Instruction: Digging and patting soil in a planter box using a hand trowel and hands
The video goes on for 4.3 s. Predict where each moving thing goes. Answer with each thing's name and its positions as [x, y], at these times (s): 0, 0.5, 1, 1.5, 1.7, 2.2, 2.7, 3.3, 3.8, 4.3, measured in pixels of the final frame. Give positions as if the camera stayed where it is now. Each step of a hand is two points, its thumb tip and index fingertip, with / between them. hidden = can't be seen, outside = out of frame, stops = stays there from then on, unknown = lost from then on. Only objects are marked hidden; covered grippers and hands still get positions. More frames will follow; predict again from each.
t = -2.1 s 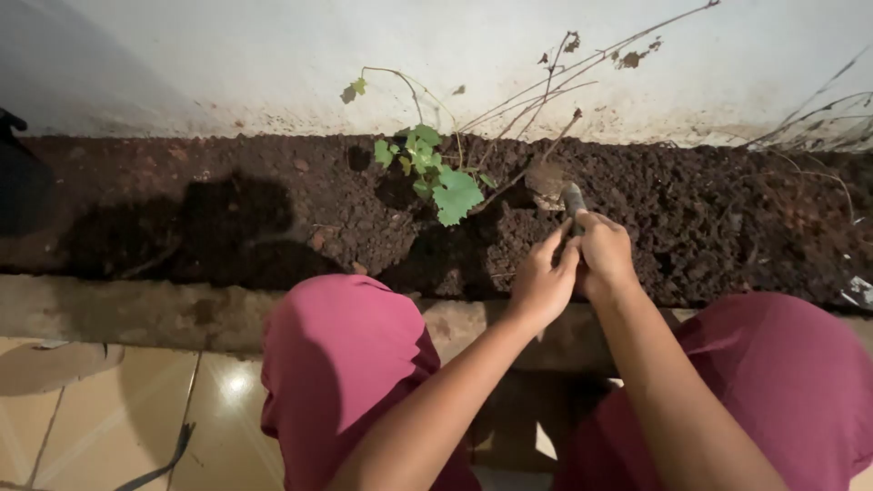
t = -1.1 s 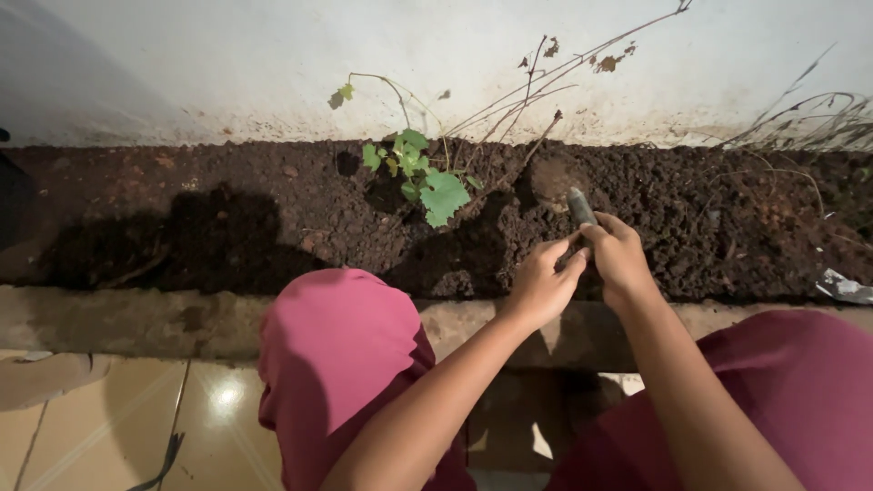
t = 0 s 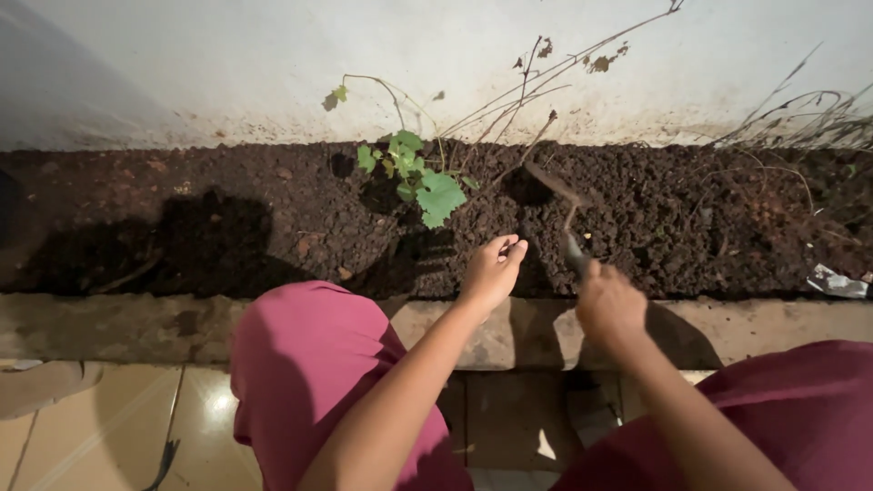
hand trowel with grey handle: [570, 218] [558, 231] [544, 219] stops
left hand: [526, 241]/[518, 239] [529, 231]/[521, 239] [437, 177]/[519, 158] [391, 174]/[474, 150] [407, 177]/[491, 156] [428, 181]/[499, 158] [437, 179]/[485, 153] [511, 209]/[483, 182] [576, 250]/[563, 198] [502, 241]/[498, 192]
right hand: [593, 289]/[594, 275] [558, 299]/[573, 288] [461, 315]/[446, 227] [476, 314]/[462, 245] [513, 243]/[531, 188] [605, 166]/[563, 145] [628, 166]/[555, 153] [531, 208]/[477, 213] [578, 190]/[540, 184] [514, 221]/[506, 173]

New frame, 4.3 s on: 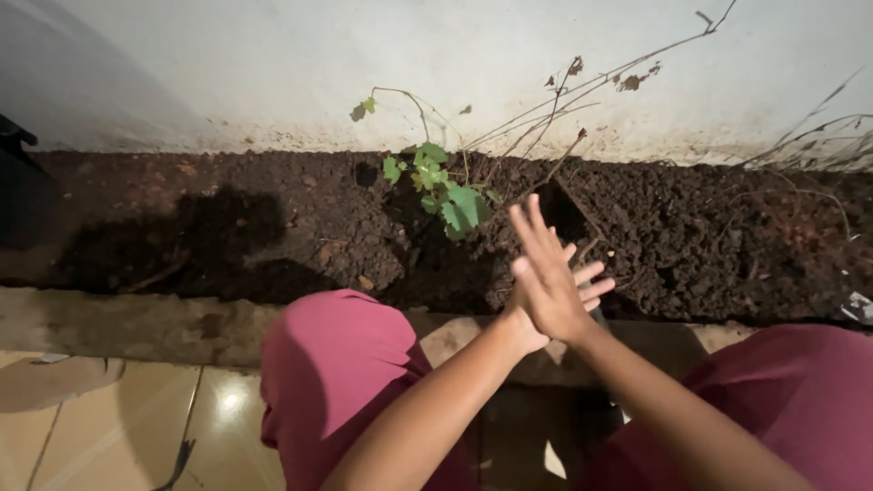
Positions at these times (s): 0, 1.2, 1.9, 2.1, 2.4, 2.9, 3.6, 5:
hand trowel with grey handle: [591, 245] [591, 245] [591, 245] [591, 245] [591, 245] [591, 245] [598, 245] [648, 229]
left hand: [525, 256]/[524, 207] [532, 263]/[510, 215] [550, 255]/[522, 217] [543, 249]/[518, 215] [545, 252]/[518, 215] [526, 260]/[506, 222] [532, 265]/[510, 226] [539, 270]/[518, 233]
right hand: [542, 238]/[534, 189] [554, 265]/[563, 208] [549, 251]/[558, 205] [547, 250]/[557, 205] [545, 254]/[553, 205] [574, 295]/[599, 282] [596, 285]/[631, 277] [628, 269]/[652, 260]

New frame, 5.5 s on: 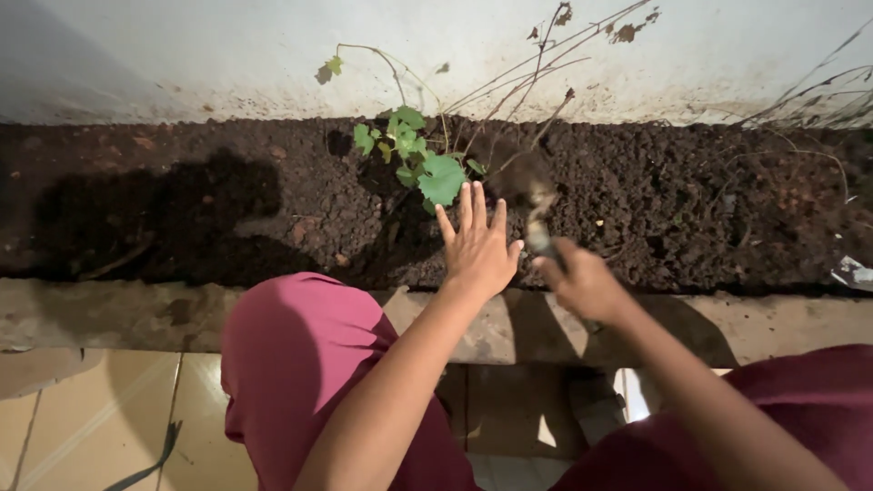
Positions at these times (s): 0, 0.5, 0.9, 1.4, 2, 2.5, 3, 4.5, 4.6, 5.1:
hand trowel with grey handle: [536, 214] [617, 213] [573, 209] [626, 204] [535, 209] [583, 198] [543, 202] [638, 231] [653, 226] [661, 221]
right hand: [537, 265]/[544, 248] [606, 242]/[625, 248] [571, 252]/[583, 240] [614, 236]/[635, 231] [581, 226]/[578, 242] [618, 226]/[605, 248] [565, 231]/[575, 231] [652, 260]/[649, 263] [665, 257]/[664, 259] [666, 246]/[664, 243]

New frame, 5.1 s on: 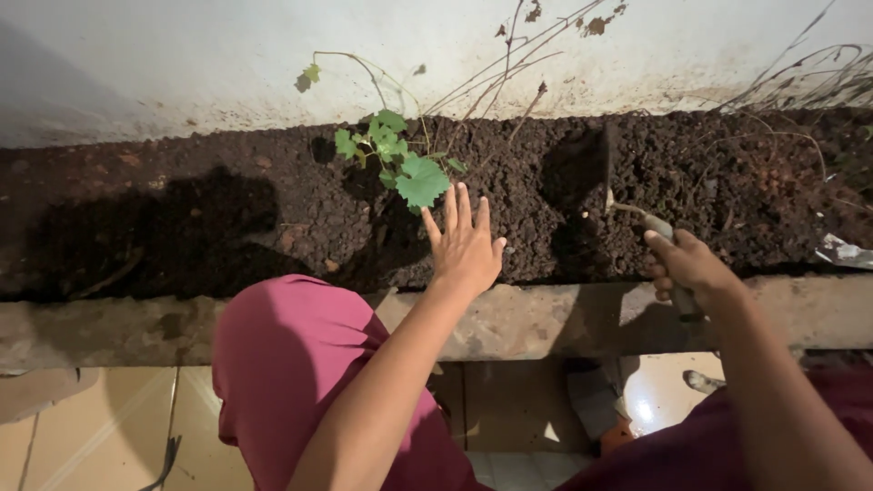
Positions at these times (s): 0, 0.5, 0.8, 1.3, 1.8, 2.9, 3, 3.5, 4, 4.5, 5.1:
hand trowel with grey handle: [628, 209] [617, 209] [600, 217] [593, 230] [580, 241] [627, 221] [622, 208] [592, 203] [667, 193] [618, 155] [599, 172]
left hand: [505, 241]/[484, 197] [506, 239]/[484, 196] [503, 241]/[484, 203] [511, 248]/[493, 210] [510, 246]/[491, 206] [514, 252]/[495, 210] [512, 250]/[493, 209] stops
right hand: [649, 235]/[648, 232] [642, 239]/[642, 237] [621, 241]/[638, 241] [630, 251]/[644, 243] [594, 280]/[620, 261] [647, 237]/[648, 256] [653, 222]/[666, 252] [638, 219]/[640, 230] [725, 212]/[734, 214] [690, 192]/[674, 183] [623, 222]/[633, 209]

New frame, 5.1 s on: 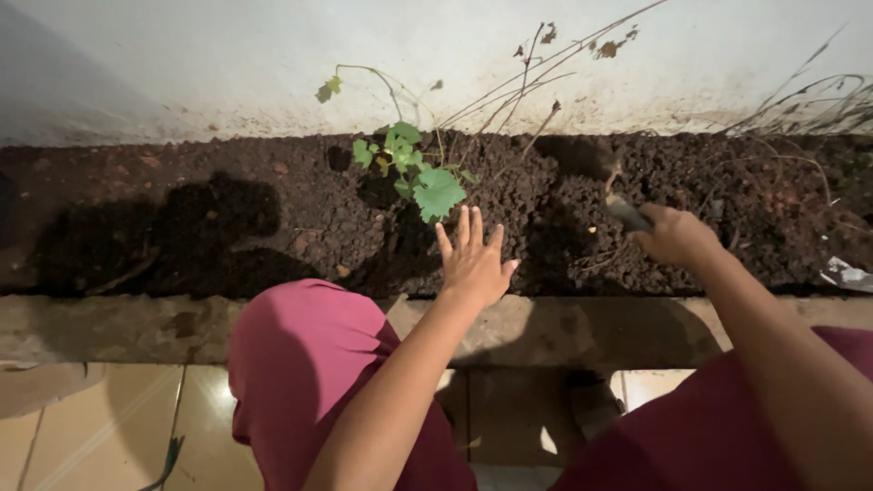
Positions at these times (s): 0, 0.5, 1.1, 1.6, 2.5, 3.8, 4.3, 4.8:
hand trowel with grey handle: [610, 187] [618, 211] [607, 244] [599, 272] [682, 204] [587, 237] [631, 217] [576, 254]
left hand: [519, 262]/[501, 223] [523, 262]/[505, 224] [499, 271]/[481, 277] [480, 287]/[473, 269] [497, 259]/[479, 228] [509, 262]/[489, 236] stops
right hand: [632, 236]/[642, 224] [666, 260]/[665, 259] [657, 287]/[659, 262] [660, 319]/[658, 290] [688, 254]/[707, 247] [628, 287]/[635, 265] [641, 260]/[656, 248] [601, 292]/[609, 279]

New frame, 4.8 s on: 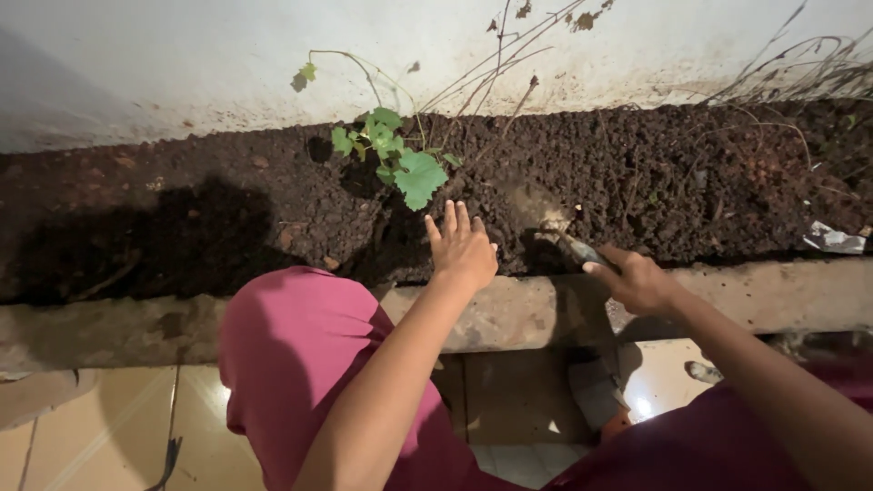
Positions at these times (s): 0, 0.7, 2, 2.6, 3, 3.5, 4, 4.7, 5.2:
hand trowel with grey handle: [559, 232] [557, 245] [515, 214] [589, 206] [533, 255] [566, 225] [522, 204] [504, 177] [499, 179]
left hand: [496, 244]/[475, 220] [486, 242]/[465, 217] [452, 257]/[438, 252] [443, 258]/[430, 238] [428, 241]/[412, 226] [432, 239]/[421, 227] [420, 205]/[407, 212] [403, 211]/[385, 211] [435, 221]/[426, 238]
right hand: [585, 268]/[593, 255] [605, 261]/[598, 265] [596, 249]/[573, 213] [644, 228]/[660, 208] [584, 256]/[584, 223] [623, 231]/[633, 215] [577, 226]/[596, 218] [554, 209]/[572, 195] [550, 202]/[563, 195]

